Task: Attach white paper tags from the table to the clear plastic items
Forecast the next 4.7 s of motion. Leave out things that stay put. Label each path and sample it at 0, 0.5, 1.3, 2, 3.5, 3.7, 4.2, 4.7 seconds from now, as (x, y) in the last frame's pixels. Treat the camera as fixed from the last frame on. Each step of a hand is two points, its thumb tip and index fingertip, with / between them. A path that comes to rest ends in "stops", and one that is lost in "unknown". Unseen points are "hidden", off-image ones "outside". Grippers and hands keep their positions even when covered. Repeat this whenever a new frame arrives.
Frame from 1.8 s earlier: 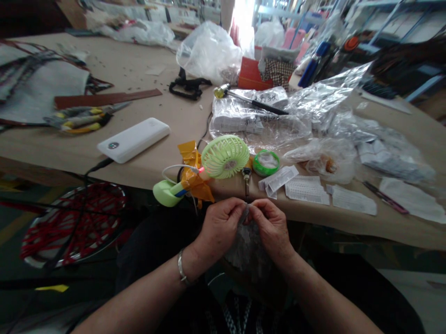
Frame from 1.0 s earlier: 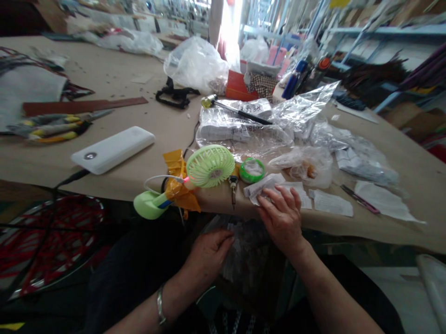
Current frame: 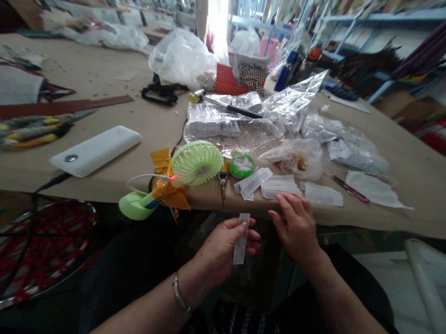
white paper tag: (241, 239) (245, 244) (245, 244) (245, 245) (241, 247) (242, 246) (236, 250) (235, 250)
white paper tag: hidden (277, 199) (278, 195) (241, 254) hidden hidden hidden hidden
white paper tag: hidden hidden hidden hidden (321, 201) (304, 214) (234, 258) hidden
left hand: (249, 223)/(254, 223) (254, 230)/(256, 232) (251, 228)/(257, 231) (254, 232)/(256, 232) (246, 230)/(250, 232) (246, 230)/(252, 232) (246, 235)/(245, 236) (248, 235)/(248, 237)
right hand: (271, 215)/(271, 199) (281, 207)/(275, 202) (283, 202)/(277, 197) (248, 252)/(240, 255) (322, 212)/(319, 208) (305, 226)/(302, 222) (242, 260)/(236, 262) (242, 261)/(234, 261)

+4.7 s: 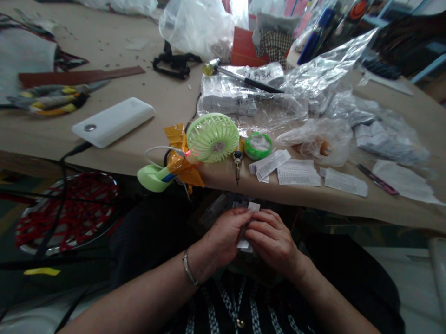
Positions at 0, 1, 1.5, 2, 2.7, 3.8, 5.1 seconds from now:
white paper tag: (247, 227) (251, 234) (247, 230) (252, 234) (249, 232) (247, 228) (234, 195)
left hand: (260, 214)/(260, 217) (263, 221)/(266, 231) (260, 218)/(260, 227) (269, 225)/(269, 235) (266, 222)/(264, 235) (262, 217)/(259, 231) (233, 192)/(237, 201)
right hand: (252, 238)/(245, 237) (257, 212)/(259, 217) (256, 214)/(253, 210) (259, 230)/(246, 216) (253, 222)/(247, 208) (257, 215)/(255, 203) (240, 191)/(240, 197)

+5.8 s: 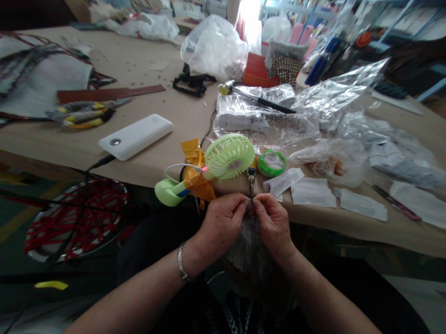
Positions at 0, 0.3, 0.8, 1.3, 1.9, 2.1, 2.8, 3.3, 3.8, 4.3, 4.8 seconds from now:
white paper tag: (249, 206) (251, 214) (250, 228) hidden hidden hidden hidden hidden hidden hidden hidden
white paper tag: hidden hidden hidden (279, 193) (281, 191) (282, 191) (284, 187) (301, 187) (292, 223) (276, 247) (277, 244)
left hand: (247, 204)/(248, 213) (247, 212)/(252, 218) (248, 222)/(252, 228) (245, 232)/(249, 227) (259, 232)/(265, 234) (264, 234)/(270, 237) (281, 227)/(277, 199) (280, 225)/(277, 198) (286, 222)/(296, 229) (285, 233)/(289, 235) (285, 230)/(289, 234)
right hand: (254, 202)/(253, 207) (256, 209)/(255, 214) (272, 220)/(266, 214) (279, 206)/(274, 195) (281, 199)/(280, 200) (282, 201)/(278, 198) (282, 201)/(279, 203) (315, 194)/(313, 192) (305, 245)/(303, 244) (305, 214)/(304, 199) (315, 211)/(310, 207)

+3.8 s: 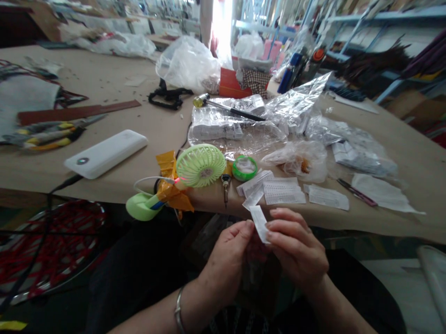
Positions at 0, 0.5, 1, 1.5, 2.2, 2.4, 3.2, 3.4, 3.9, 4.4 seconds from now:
white paper tag: (259, 223) (251, 249) (253, 246) (253, 247) (253, 251) (253, 250) (252, 250) (248, 249) (247, 249) (252, 259)
white paper tag: hidden hidden (281, 200) (253, 243) hidden hidden hidden hidden hidden hidden
white paper tag: hidden hidden hidden hidden (325, 195) (325, 198) (252, 248) hidden hidden hidden
left hand: (255, 223)/(265, 229) (259, 234)/(263, 236) (260, 231)/(265, 235) (261, 229)/(266, 231) (265, 235)/(264, 239) (265, 236)/(266, 239) (264, 238)/(265, 237) (258, 237)/(258, 235) (259, 235)/(260, 237) (262, 241)/(267, 253)
right hand: (271, 242)/(266, 241) (277, 213)/(275, 199) (286, 209)/(281, 206) (262, 250)/(256, 251) (311, 215)/(318, 197) (318, 215)/(315, 204) (263, 258)/(255, 260) (256, 261)/(248, 263) (254, 262)/(246, 264) (263, 246)/(257, 226)

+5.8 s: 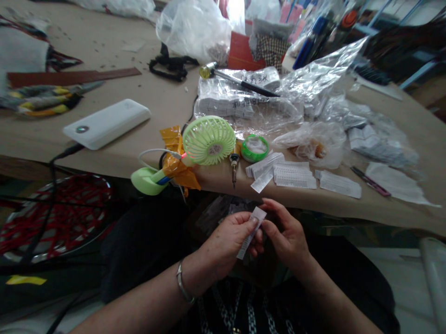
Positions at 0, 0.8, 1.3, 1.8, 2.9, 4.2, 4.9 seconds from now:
white paper tag: (252, 233) (241, 211) (229, 196) (231, 190) (230, 212) hidden hidden
white paper tag: (262, 181) (262, 181) (262, 181) (262, 181) (262, 181) (258, 212) (256, 229)
left hand: (262, 219)/(264, 230) (245, 213)/(249, 220) (228, 192)/(233, 200) (229, 186)/(232, 196) (226, 207)/(231, 214) (257, 201)/(266, 207) (268, 213)/(269, 215)
right hand: (264, 222)/(263, 202) (245, 209)/(247, 213) (233, 193)/(232, 196) (235, 188)/(234, 191) (249, 215)/(242, 212) (265, 224)/(257, 226) (292, 193)/(287, 189)

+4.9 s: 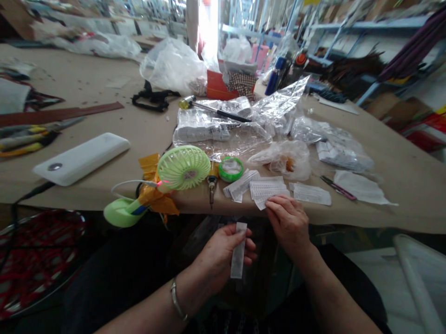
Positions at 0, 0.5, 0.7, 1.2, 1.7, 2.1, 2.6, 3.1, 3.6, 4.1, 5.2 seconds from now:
white paper tag: (238, 250) (241, 247) (244, 246) (243, 252) (244, 252) (244, 253) (240, 253) (244, 251) (245, 252) (238, 254) (237, 265)
white paper tag: (266, 200) (252, 226) (243, 240) hidden hidden hidden hidden hidden hidden hidden hidden
white paper tag: hidden hidden hidden hidden (309, 194) (310, 199) (272, 214) (287, 205) (306, 201) (234, 253) hidden
left hand: (248, 231)/(250, 233) (249, 228)/(255, 227) (252, 227)/(255, 228) (255, 237)/(258, 235) (252, 235)/(256, 238) (252, 236)/(256, 239) (249, 234)/(254, 237) (252, 234)/(257, 237) (253, 236)/(257, 238) (249, 243)/(250, 238) (249, 248)/(252, 256)
right hand: (269, 209)/(264, 205) (258, 236)/(251, 238) (251, 247)/(245, 251) (250, 259)/(245, 265) (294, 216)/(299, 198) (310, 211)/(306, 208) (283, 214)/(278, 213) (290, 210)/(286, 209) (319, 203)/(318, 200) (245, 264)/(238, 268) (243, 246)/(238, 235)

